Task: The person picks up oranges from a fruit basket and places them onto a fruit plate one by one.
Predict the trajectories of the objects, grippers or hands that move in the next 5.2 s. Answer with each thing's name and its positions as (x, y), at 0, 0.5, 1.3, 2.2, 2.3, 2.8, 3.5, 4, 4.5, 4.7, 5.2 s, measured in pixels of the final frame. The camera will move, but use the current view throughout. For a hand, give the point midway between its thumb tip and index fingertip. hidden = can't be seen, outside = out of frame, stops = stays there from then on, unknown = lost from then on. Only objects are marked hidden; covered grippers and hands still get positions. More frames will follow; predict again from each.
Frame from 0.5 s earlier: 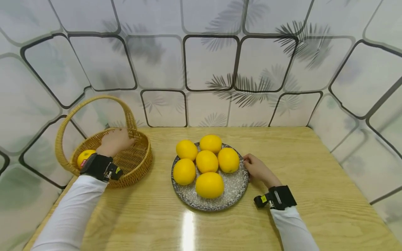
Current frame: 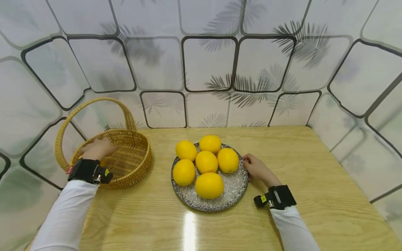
orange: hidden hidden (107, 169) (110, 161) (110, 160) (110, 155) (115, 146) (121, 140) (130, 137) (135, 137) (143, 134)
left hand: (112, 143) (111, 156) (118, 171) (114, 155) (114, 154) (116, 149) (124, 141) (129, 137) (136, 135) (140, 135) (148, 133)

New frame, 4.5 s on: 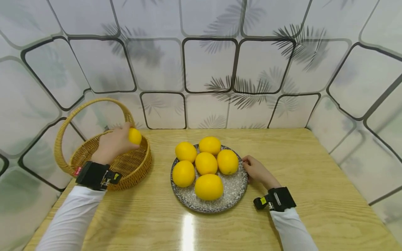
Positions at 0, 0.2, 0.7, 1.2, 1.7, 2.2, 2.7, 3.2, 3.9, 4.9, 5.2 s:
orange: (130, 138) (135, 137) (143, 135) (156, 134) (164, 131) (171, 131) (182, 130) (195, 133) (214, 145) (232, 173) (232, 181)
left hand: (136, 135) (140, 136) (148, 134) (160, 133) (167, 131) (175, 131) (186, 130) (199, 133) (216, 145) (236, 174) (237, 182)

